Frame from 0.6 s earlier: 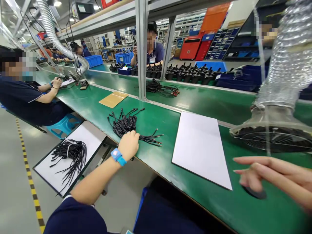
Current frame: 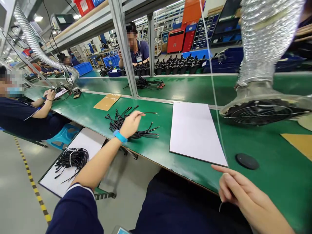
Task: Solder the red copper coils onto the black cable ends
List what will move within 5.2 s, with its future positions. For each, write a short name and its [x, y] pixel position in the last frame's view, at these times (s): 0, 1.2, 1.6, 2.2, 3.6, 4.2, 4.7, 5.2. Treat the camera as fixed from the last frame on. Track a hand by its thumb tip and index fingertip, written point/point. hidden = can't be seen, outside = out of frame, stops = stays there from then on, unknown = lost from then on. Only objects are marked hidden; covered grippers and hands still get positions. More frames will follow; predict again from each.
thin silver solder wire: [214, 94] [184, 87] [178, 81] [188, 88] [197, 95] [199, 95] [201, 97] [200, 91]
right hand: [222, 174]/[211, 167] outside unknown

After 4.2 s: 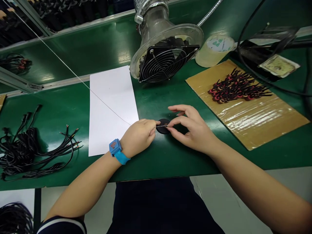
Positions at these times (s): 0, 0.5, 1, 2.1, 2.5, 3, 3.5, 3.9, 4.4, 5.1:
bundled black cable: [48, 169] [48, 169] [48, 169] [48, 169] [48, 169] [66, 155] [16, 176] [77, 156] [78, 156] [79, 157]
red copper coil: [166, 125] [167, 126] [168, 126] [168, 126] [162, 131] [162, 131] [162, 131] [161, 129] [159, 130] [155, 130]
thin silver solder wire: [76, 75] [71, 83] [67, 69] [83, 71] [37, 67] outside outside [50, 57] [55, 67] [56, 74]
left hand: [151, 130]/[148, 136] [154, 120]/[146, 125] [170, 118]/[164, 131] [171, 126]/[166, 133] [89, 144]/[89, 142] [56, 137]/[59, 143] [104, 145]/[108, 137] [159, 135]/[159, 134] [155, 135]/[156, 137] [157, 136]/[157, 131]
right hand: [170, 127]/[170, 128] [175, 129]/[170, 129] [178, 124]/[175, 122] [176, 130]/[169, 129] unknown

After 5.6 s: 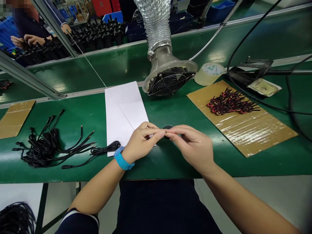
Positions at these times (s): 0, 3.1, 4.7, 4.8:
bundled black cable: [103, 150] [110, 146] stops
red copper coil: [166, 132] [173, 131] stops
soldering iron: [285, 72] hidden [200, 151] [195, 146]
thin silver solder wire: [100, 78] [113, 91] stops

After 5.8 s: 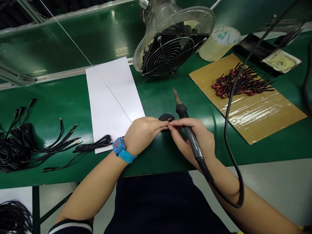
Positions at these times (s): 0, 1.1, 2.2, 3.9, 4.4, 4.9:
soldering iron: [189, 132] [190, 125] [233, 158] [232, 158] [199, 141] [192, 137]
thin silver solder wire: [90, 64] [80, 65] [86, 79] [88, 79] [81, 67] [81, 58]
left hand: [166, 128]/[169, 124] [161, 120]/[164, 126] [166, 121]/[166, 126] [168, 122]/[167, 127] [165, 122]/[166, 123] [165, 124]/[169, 123]
right hand: [171, 129]/[175, 124] [172, 124]/[176, 119] [211, 152]/[213, 136] [197, 144]/[209, 135] [180, 129]/[177, 128] [170, 128]/[175, 124]

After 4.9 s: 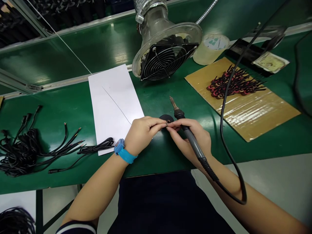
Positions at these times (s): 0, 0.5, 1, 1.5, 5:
bundled black cable: [96, 148] [96, 147] [97, 147] [98, 149] [101, 152]
soldering iron: [190, 136] [188, 135] [186, 134] [187, 133] [309, 119]
thin silver solder wire: [87, 68] [91, 67] [92, 69] [88, 82] [84, 73]
left hand: [164, 125]/[169, 124] [164, 127]/[168, 124] [166, 127]/[170, 125] [167, 124]/[167, 131] [164, 123]/[165, 125]
right hand: [170, 129]/[173, 125] [170, 127]/[172, 123] [172, 127]/[171, 124] [172, 125]/[171, 124] [264, 113]/[260, 95]

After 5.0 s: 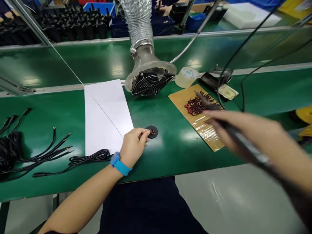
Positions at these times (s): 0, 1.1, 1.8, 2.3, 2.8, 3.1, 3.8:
red copper coil: [152, 133] [157, 133] [161, 130] [165, 131] [165, 131] [166, 132] [165, 137]
soldering iron: [236, 135] [168, 135] [181, 129] [181, 130] [183, 129] [182, 133] [178, 134]
thin silver solder wire: [83, 84] [85, 88] [86, 87] [87, 89] [91, 88] [93, 87] [94, 88]
left hand: [149, 132]/[151, 134] [148, 136]/[144, 142] [152, 137]/[138, 144] [153, 139]/[139, 148] [154, 140]/[140, 151] [153, 140]/[141, 151] [153, 140]/[143, 150]
right hand: [215, 129]/[211, 116] [159, 137]/[159, 133] [163, 132]/[169, 125] [161, 135]/[165, 126] [161, 133]/[166, 122] [163, 136]/[162, 125] [159, 135]/[157, 127]

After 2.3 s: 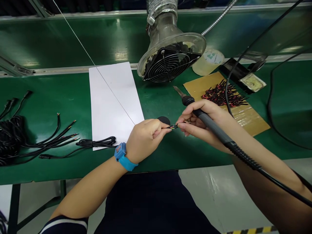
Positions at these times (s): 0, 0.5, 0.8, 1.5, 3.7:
red copper coil: [186, 122] [187, 121] [186, 123] [183, 129] hidden
soldering iron: [207, 121] [213, 121] [208, 125] [201, 126] hidden
thin silver solder wire: [95, 66] [99, 65] [102, 64] [103, 66] [91, 62]
left hand: [169, 130]/[154, 140] [170, 131]/[155, 142] [168, 132]/[156, 143] [169, 132]/[157, 142] [170, 134]/[162, 142]
right hand: [180, 126]/[185, 116] [181, 124]/[189, 111] [180, 128]/[181, 115] [177, 126]/[174, 117] unknown

